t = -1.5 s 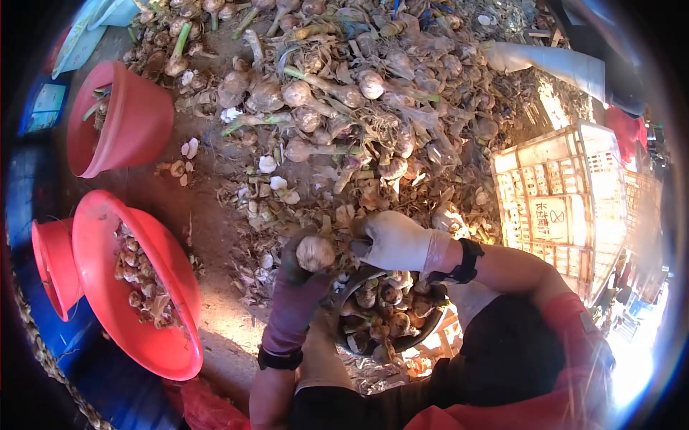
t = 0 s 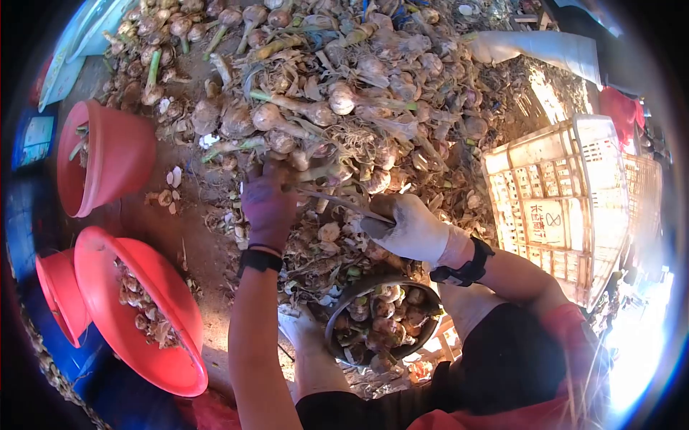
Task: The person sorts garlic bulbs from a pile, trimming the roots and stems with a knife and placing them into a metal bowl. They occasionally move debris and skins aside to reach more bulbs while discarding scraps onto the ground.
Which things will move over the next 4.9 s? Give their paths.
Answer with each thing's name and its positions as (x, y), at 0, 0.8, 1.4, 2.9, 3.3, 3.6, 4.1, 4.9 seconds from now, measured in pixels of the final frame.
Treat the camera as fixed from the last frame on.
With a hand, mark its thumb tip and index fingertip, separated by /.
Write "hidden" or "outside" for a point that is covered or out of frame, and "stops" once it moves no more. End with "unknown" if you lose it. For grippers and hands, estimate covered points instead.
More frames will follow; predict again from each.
knife: (344, 205) (339, 234) (335, 254) hidden (342, 226) (348, 209) (313, 245) (325, 243)
garlic bulb with pale stem: (277, 172) (294, 310) (312, 271) (375, 362) hidden hidden hidden hidden
brown garlic bulb with dry stem: (206, 116) (206, 116) (206, 116) (206, 116) (206, 116) (204, 124) (278, 285) (260, 309)
left hand: (288, 186)/(280, 166) (292, 303)/(297, 289) (321, 295)/(287, 241) (380, 375)/(384, 339) (202, 134)/(190, 106) (216, 128)/(212, 119) (294, 296)/(279, 269) (283, 310)/(265, 302)
right hand: (364, 227)/(374, 224) (372, 248)/(375, 236) (340, 269)/(344, 255) (352, 241)/(351, 232) (351, 232)/(357, 227) (356, 220)/(357, 215) (341, 253)/(337, 237) (351, 263)/(350, 252)

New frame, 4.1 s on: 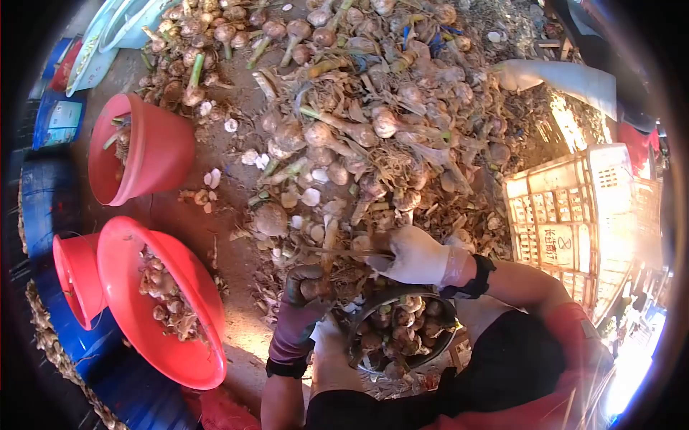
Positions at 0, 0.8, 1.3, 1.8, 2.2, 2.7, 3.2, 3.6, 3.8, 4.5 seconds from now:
knife: (350, 254) (359, 253) (362, 243) (355, 256) (336, 303) (383, 231) (336, 309) (378, 258) (366, 226) (337, 287)
brown garlic bulb with dry stem: (314, 288) (297, 311) (300, 323) (309, 296) (320, 293) (361, 345) (297, 290) (377, 369) hidden hidden
large dusty garlic bulb: (270, 219) (270, 219) (270, 219) (270, 219) (270, 219) (270, 219) (270, 219) (270, 219) (270, 219) (321, 278)
left hand: (329, 299)/(318, 274) (319, 310)/(306, 302) (289, 317)/(292, 294) (309, 313)/(302, 272) (336, 307)/(320, 281) (363, 349)/(355, 313) (292, 304)/(295, 278) (368, 379)/(374, 342) (304, 255)/(274, 224) (316, 300)/(311, 282)
right hand: (375, 263)/(372, 248) (382, 273)/(381, 263) (374, 262)/(378, 251) (368, 273)/(372, 263) (370, 303)/(367, 288) (384, 249)/(388, 239) (368, 316)/(370, 300) (383, 268)/(386, 255) (381, 249)/(388, 245) (372, 287)/(374, 274)

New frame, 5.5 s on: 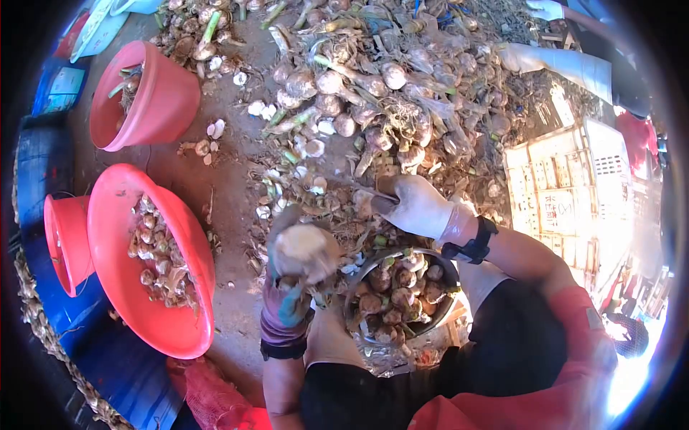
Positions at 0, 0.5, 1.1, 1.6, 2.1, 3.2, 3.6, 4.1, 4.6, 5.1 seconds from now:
knife: (364, 189) (331, 222) (379, 165) (408, 177) (343, 242) (364, 252) (390, 215) (391, 163) (351, 203) (355, 234)
large dusty garlic bulb: (305, 253) (294, 241) hidden hidden hidden hidden hidden hidden hidden hidden
garlic bulb with long green stem: (328, 104) (328, 104) (328, 104) (328, 156) (332, 226) (305, 227) (388, 331) hidden hidden hidden
garlic bulb with green stem: (289, 98) (289, 98) (289, 98) (289, 98) (289, 98) (289, 98) (289, 98) (289, 95) (334, 191) (332, 227)
left hand: (306, 284)/(299, 262) (282, 250)/(286, 222) (330, 172)/(323, 141) (332, 180)/(332, 163) (351, 249)/(318, 213) (291, 220)/(283, 201) (388, 340)/(399, 302) (305, 106)/(275, 93) (343, 208)/(320, 180) (350, 247)/(323, 220)
right hand: (378, 202)/(383, 200) (368, 235)/(366, 223) (391, 190)/(392, 185) (407, 185)/(409, 183) (389, 239)/(382, 223) (377, 255)/(381, 247) (393, 221)/(397, 213) (410, 182)/(411, 180) (390, 209)/(389, 198) (385, 223)/(382, 210)

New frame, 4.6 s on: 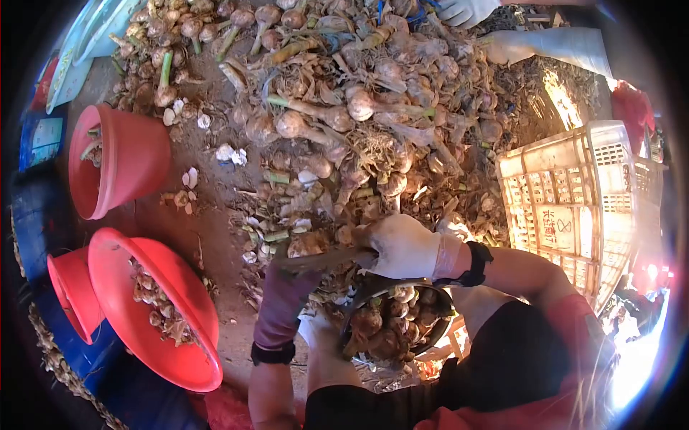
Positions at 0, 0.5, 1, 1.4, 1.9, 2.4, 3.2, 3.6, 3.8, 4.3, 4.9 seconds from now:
knife: (325, 259) (334, 285) (330, 316) (358, 246) (361, 214) (332, 246) (317, 304) (321, 303) (332, 282) (352, 228) (351, 234)
garlic bulb with green stem: (308, 246) (310, 284) (254, 263) (317, 338) hidden hidden hidden hidden hidden hidden hidden
large brown garlic bulb: (261, 128) (261, 128) (261, 128) (261, 128) (258, 126) (298, 269) (310, 281) (311, 288) (310, 316) (396, 312) (396, 312)
left hand: (316, 268)/(293, 234) (328, 303)/(301, 275) (256, 274)/(252, 250) (342, 345)/(343, 323) (268, 137)/(246, 130) (293, 268)/(301, 251) (317, 299)/(293, 265) (330, 313)/(319, 289) (312, 327)/(323, 301) (350, 305)/(345, 282) (297, 302)/(281, 261)
right hand: (365, 262)/(365, 248) (364, 272)/(360, 257) (354, 309)/(353, 296) (368, 257)/(371, 247) (377, 233)/(376, 221) (358, 256)/(359, 243) (357, 297)/(357, 284) (359, 294)/(356, 281) (362, 277)/(359, 261) (370, 245)/(371, 232) (366, 250)/(371, 241)

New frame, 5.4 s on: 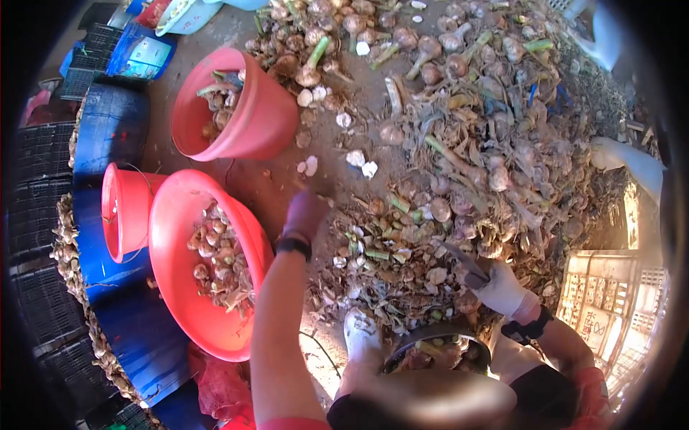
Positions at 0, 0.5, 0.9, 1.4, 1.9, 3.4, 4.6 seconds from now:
knife: (463, 259) (461, 268) (482, 274) (466, 290) (448, 307) (437, 346) (493, 273)
dusty garlic bulb with pale stem: (391, 133) (391, 133) (399, 166) (389, 314) (413, 302) (421, 341) hidden
left hand: (322, 196)/(317, 189) (354, 134)/(339, 113) (400, 161)/(398, 163) (397, 307)/(404, 289) (412, 321)/(410, 288) (421, 344)/(422, 340) (437, 206)/(438, 195)
right hand: (468, 279)/(466, 275) (464, 283)/(466, 276) (480, 284)/(476, 267) (456, 289)/(458, 284) (445, 315)/(447, 306) (457, 335)/(458, 320) (494, 288)/(492, 281)

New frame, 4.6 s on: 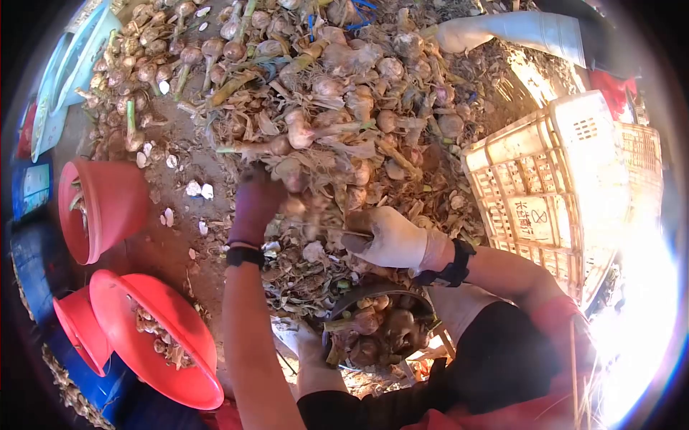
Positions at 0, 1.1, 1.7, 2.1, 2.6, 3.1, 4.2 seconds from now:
knife: (339, 230) (288, 316) (311, 259) (329, 214) (305, 296) (299, 269) (346, 198)
garlic bulb with long stem: (262, 172) (282, 303) (327, 372) hidden hidden hidden hidden
small tan garlic bulb: hidden (303, 232) (303, 232) (304, 231) (299, 276) (271, 310) hidden
left hand: (278, 189)/(272, 178) (293, 318)/(273, 291) (340, 384)/(328, 347) (312, 259)/(300, 233) (315, 295)/(292, 267) (278, 331)/(268, 297) (324, 226)/(308, 216)
right hand: (345, 246)/(347, 237) (320, 312)/(322, 296) (343, 272)/(350, 259) (345, 240)/(353, 235) (338, 295)/(337, 275) (324, 275)/(326, 264) (365, 230)/(371, 225)

